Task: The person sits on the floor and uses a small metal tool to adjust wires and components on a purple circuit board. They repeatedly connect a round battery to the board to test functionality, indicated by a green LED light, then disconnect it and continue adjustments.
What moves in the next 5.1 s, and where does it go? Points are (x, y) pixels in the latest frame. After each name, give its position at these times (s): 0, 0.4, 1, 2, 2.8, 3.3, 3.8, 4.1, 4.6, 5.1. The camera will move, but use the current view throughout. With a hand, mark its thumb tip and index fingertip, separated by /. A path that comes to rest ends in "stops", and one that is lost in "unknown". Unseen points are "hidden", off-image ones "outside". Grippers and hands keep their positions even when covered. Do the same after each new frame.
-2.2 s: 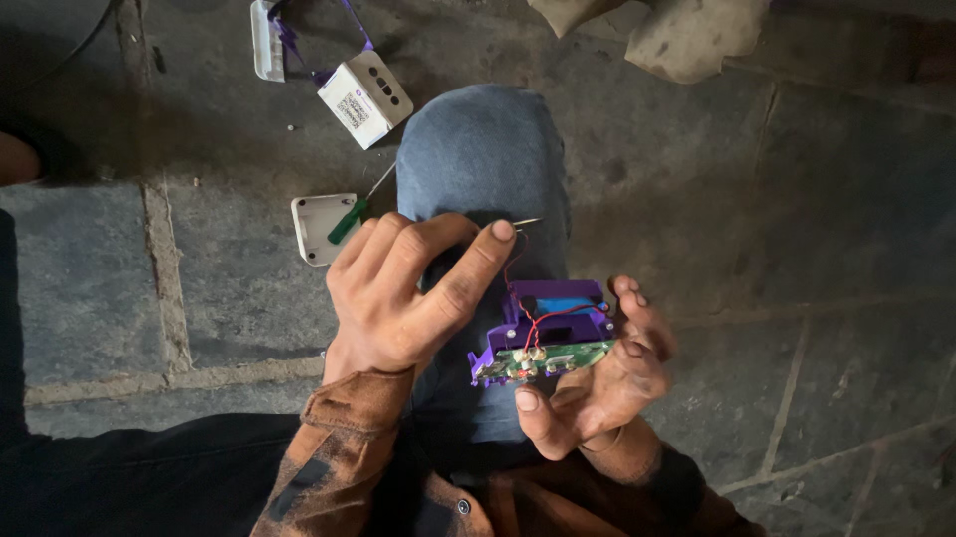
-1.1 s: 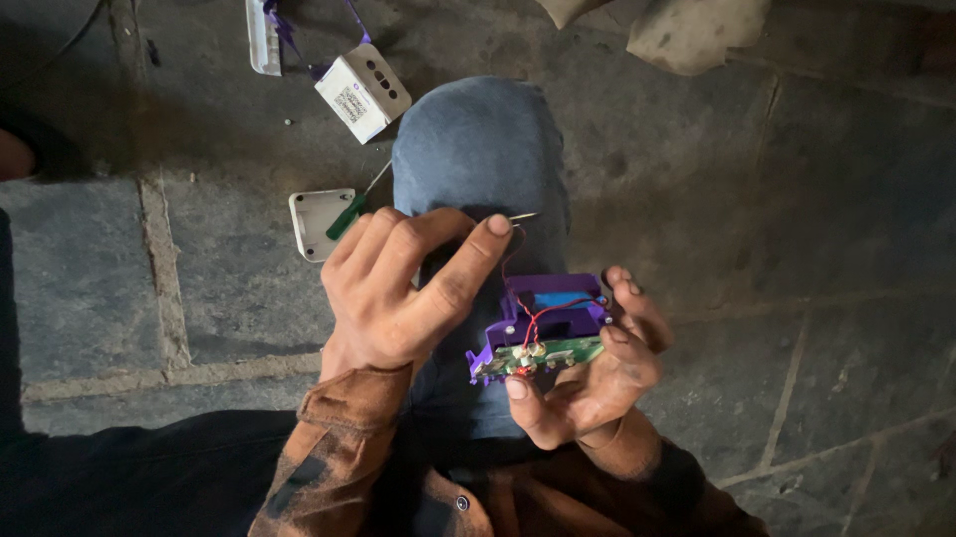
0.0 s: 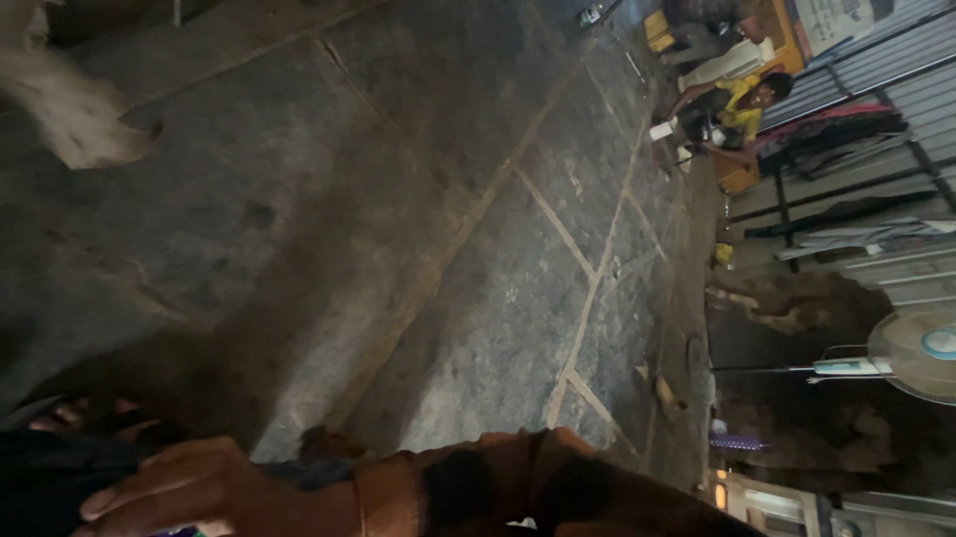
purple circuit board assembly with red wires: hidden hidden outside (178, 520) (203, 521) (223, 510) (212, 518) (218, 507) (209, 518) (183, 532)
thin metal tweezers: hidden hidden hidden outside outside (10, 529) outside outside outside outside
right hand: outside/(121, 519) outside/(113, 536) outside/(143, 491) (298, 351)/(207, 321) (308, 363)/(226, 335) (316, 376)/(244, 344) (314, 387)/(256, 379) (302, 370)/(248, 377) (180, 420)/(209, 421) (93, 473)/(127, 452)

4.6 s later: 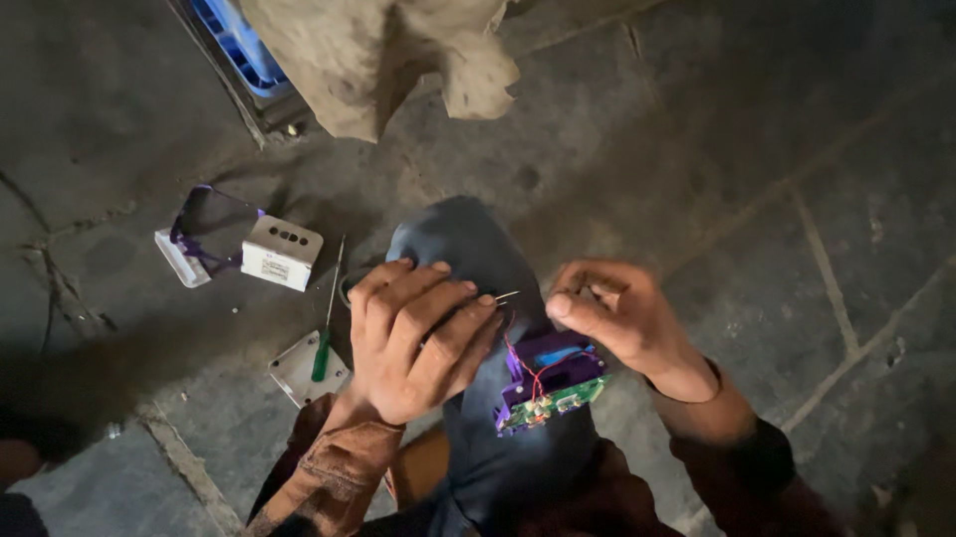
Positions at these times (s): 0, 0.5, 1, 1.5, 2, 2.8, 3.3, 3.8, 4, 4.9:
purple circuit board assembly with red wires: (550, 382) (541, 381) (536, 383) (535, 384) stops
right hand: (557, 307)/(564, 317) (513, 316)/(530, 312) (507, 320)/(525, 316) (515, 314)/(525, 309) (511, 314)/(522, 311) (512, 310)/(522, 308) (510, 310)/(524, 307) (509, 304)/(524, 301) stops

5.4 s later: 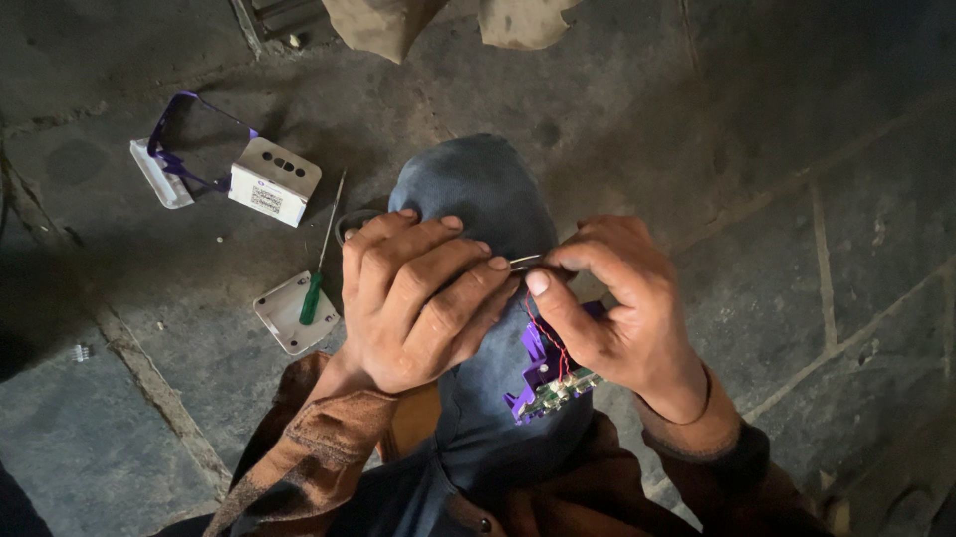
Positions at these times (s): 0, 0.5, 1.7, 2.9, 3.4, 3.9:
left hand: (517, 278)/(497, 264) (518, 277)/(495, 263) (511, 283)/(508, 272) (510, 286)/(514, 278) (509, 291)/(507, 274) (510, 286)/(506, 276)
right hand: (533, 277)/(548, 272) (569, 273)/(565, 254) (527, 279)/(542, 272) (573, 278)/(581, 263) (539, 285)/(546, 275) (535, 275)/(548, 268)

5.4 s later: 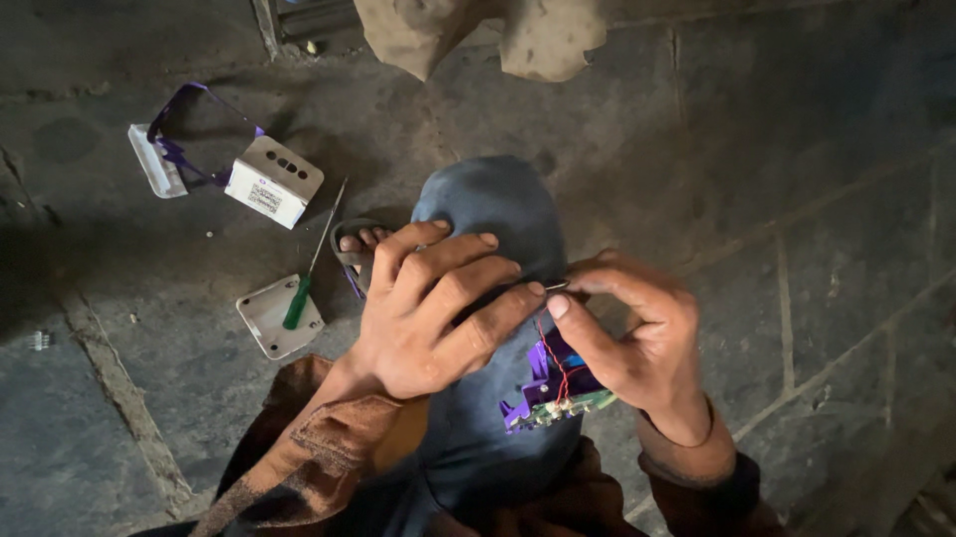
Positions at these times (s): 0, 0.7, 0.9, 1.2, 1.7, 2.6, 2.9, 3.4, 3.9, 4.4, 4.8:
right hand: (555, 299)/(558, 286) (549, 295)/(560, 289) (552, 292)/(562, 286) (553, 292)/(560, 285) (552, 290)/(559, 283) (622, 344)/(644, 284) (556, 431)/(612, 358) (546, 417)/(609, 356) (555, 427)/(602, 355) (548, 423)/(600, 352) (544, 420)/(599, 351)

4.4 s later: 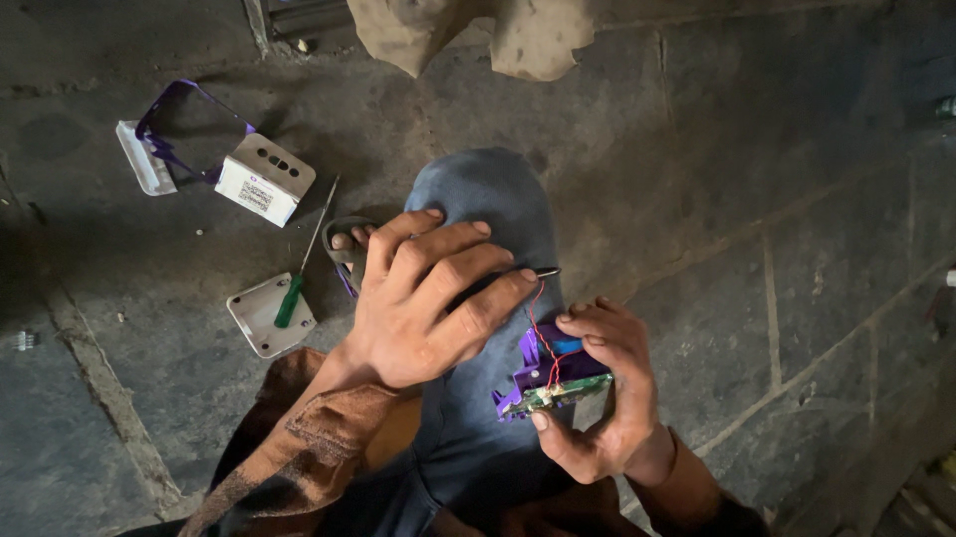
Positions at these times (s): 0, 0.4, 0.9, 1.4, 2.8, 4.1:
left hand: (523, 292)/(529, 276) (523, 294)/(529, 277) (523, 291)/(528, 276) (521, 293)/(526, 278) (506, 293)/(519, 280) (495, 311)/(511, 295)
right hand: (543, 409)/(593, 336) (538, 406)/(592, 335) (539, 407)/(591, 339) (553, 422)/(599, 340) (585, 440)/(621, 397) (577, 412)/(611, 348)

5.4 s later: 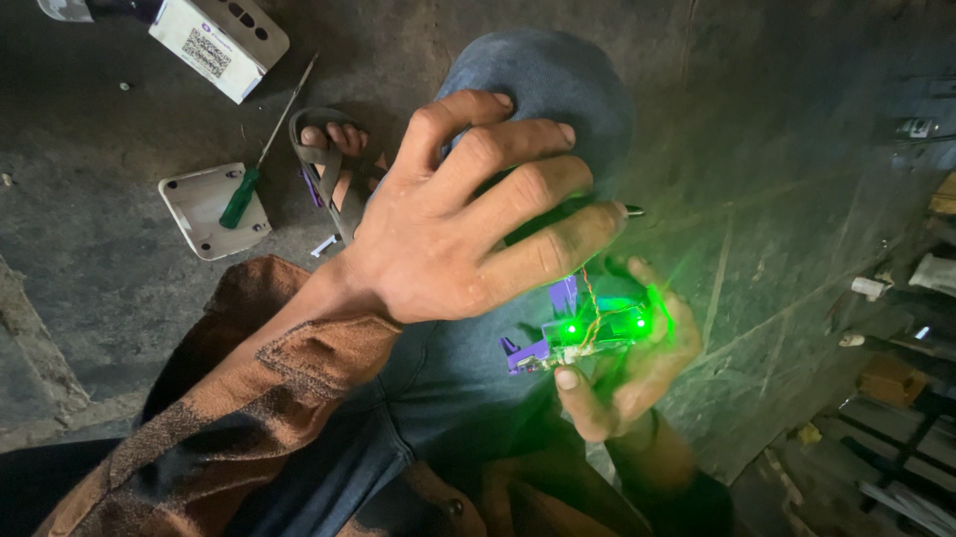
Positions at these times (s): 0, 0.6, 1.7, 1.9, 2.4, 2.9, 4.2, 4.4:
purple circuit board assembly with red wires: (584, 327) (579, 329) (515, 316) (522, 332) (564, 338) (569, 339) (571, 332) (569, 331)
thin metal tweezers: (627, 212) (622, 216) (581, 233) (574, 236) (605, 220) (597, 223) (606, 221) (605, 222)
left hand: (547, 241)/(601, 211) (548, 244)/(599, 215) (649, 281)/(684, 257) (593, 263)/(618, 239) (579, 231)/(605, 216) (570, 232)/(599, 218) (580, 240)/(601, 220) (582, 241)/(599, 220)
right hand: (573, 367)/(654, 285) (555, 367)/(616, 269) (530, 359)/(545, 272) (525, 383)/(575, 291) (553, 387)/(651, 299) (540, 371)/(660, 305) (527, 368)/(643, 308) (526, 367)/(640, 310)

